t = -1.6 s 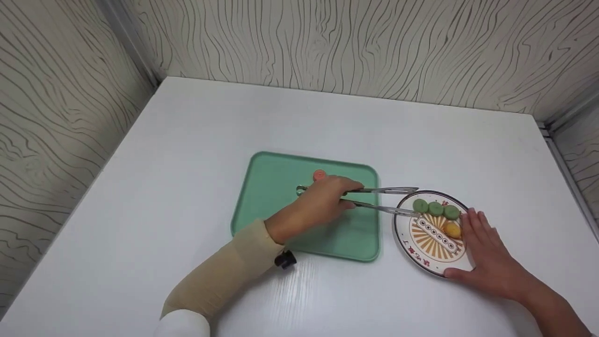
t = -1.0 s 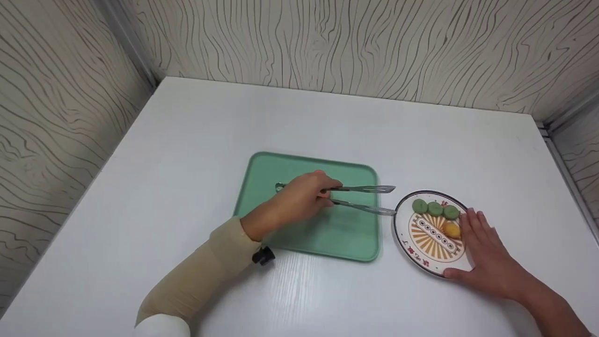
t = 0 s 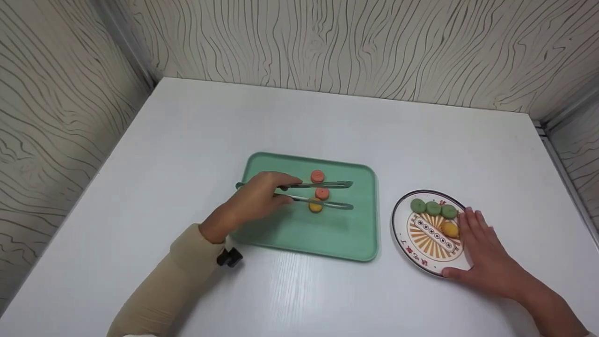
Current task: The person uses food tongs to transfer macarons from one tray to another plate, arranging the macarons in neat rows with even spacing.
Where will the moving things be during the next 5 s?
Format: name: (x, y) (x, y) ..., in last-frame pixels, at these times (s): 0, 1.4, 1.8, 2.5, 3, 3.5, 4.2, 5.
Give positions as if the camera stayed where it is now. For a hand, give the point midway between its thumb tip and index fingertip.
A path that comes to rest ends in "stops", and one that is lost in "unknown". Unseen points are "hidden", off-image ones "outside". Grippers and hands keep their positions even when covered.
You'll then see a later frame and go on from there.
metal food tongs: (294, 192) (265, 195) (265, 196) (268, 198) (272, 198) stops
left hand: (305, 202) (275, 204) (274, 206) (278, 208) (284, 210) stops

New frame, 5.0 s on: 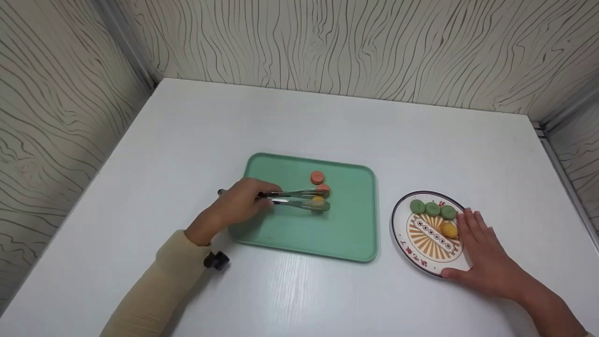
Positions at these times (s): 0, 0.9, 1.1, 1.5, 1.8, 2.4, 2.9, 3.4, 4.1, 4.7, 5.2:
metal food tongs: (274, 197) (294, 194) (299, 193) (315, 194) (322, 194) (344, 196) (359, 200) (377, 204) (392, 212) stops
yellow macaron: (318, 201) (339, 200) (345, 200) (360, 199) (368, 200) (390, 203) (404, 205) (421, 210) (435, 219) (433, 225) (432, 228)
left hand: (286, 208) (305, 206) (309, 205) (325, 203) (331, 207) (353, 209) (366, 214) (384, 215) (399, 221) stops

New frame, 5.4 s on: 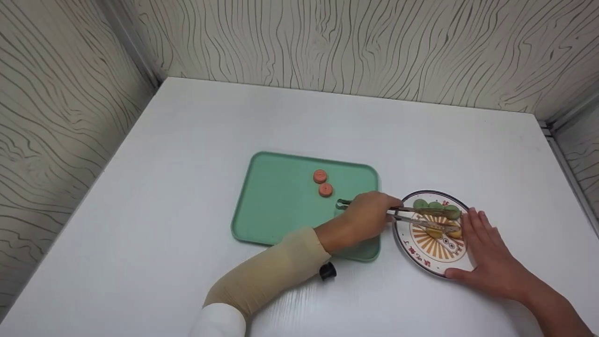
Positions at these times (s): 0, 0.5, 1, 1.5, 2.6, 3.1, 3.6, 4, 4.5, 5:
metal food tongs: (398, 213) (398, 210) (389, 212) (388, 214) (390, 215) (390, 214) (392, 213) (390, 211) (385, 208) (378, 204)
left hand: (405, 221) (406, 218) (395, 221) (392, 223) (395, 222) (396, 222) (399, 222) (398, 220) (395, 217) (386, 213)

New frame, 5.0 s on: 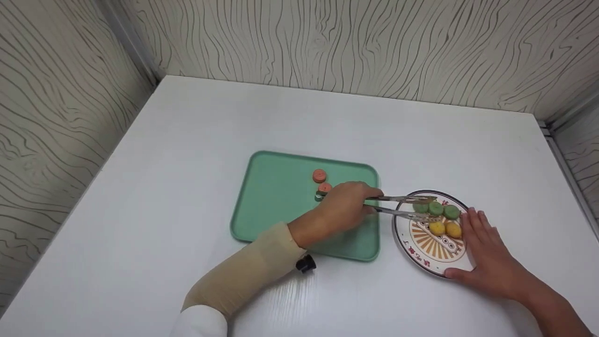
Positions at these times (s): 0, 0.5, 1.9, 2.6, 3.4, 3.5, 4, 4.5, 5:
metal food tongs: (377, 203) (366, 196) (324, 181) (299, 181) (280, 182) (280, 183) (277, 185) (280, 186) (285, 188)
left hand: (386, 213) (376, 209) (337, 194) (311, 191) (293, 192) (292, 193) (289, 195) (291, 196) (296, 196)

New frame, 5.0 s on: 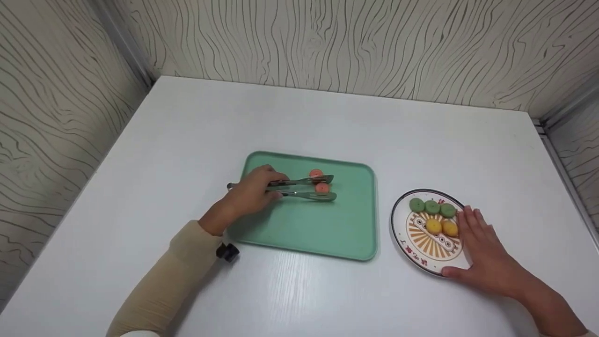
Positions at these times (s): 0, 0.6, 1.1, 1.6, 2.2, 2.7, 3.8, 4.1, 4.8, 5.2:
metal food tongs: (282, 188) (283, 187) (283, 186) (283, 186) (283, 186) (290, 184) (310, 186) (319, 187) (342, 193) (355, 198)
pink macaron: (322, 188) (322, 187) (323, 186) (322, 185) (324, 185) (332, 185) (353, 189) (363, 191) (386, 198) (399, 205)
left hand: (293, 196) (294, 195) (294, 196) (294, 196) (295, 194) (303, 195) (321, 195) (329, 198) (352, 203) (364, 210)

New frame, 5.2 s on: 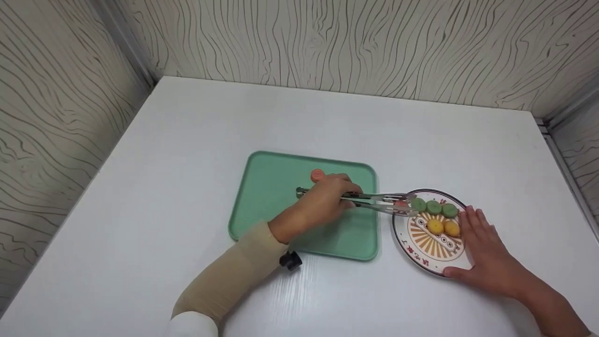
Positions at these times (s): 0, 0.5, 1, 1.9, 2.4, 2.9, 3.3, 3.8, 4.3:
metal food tongs: (357, 198) (368, 204) (376, 209) stops
pink macaron: (401, 205) (414, 211) (421, 217) (420, 221) stops
left hand: (365, 210) (377, 213) (384, 219) stops

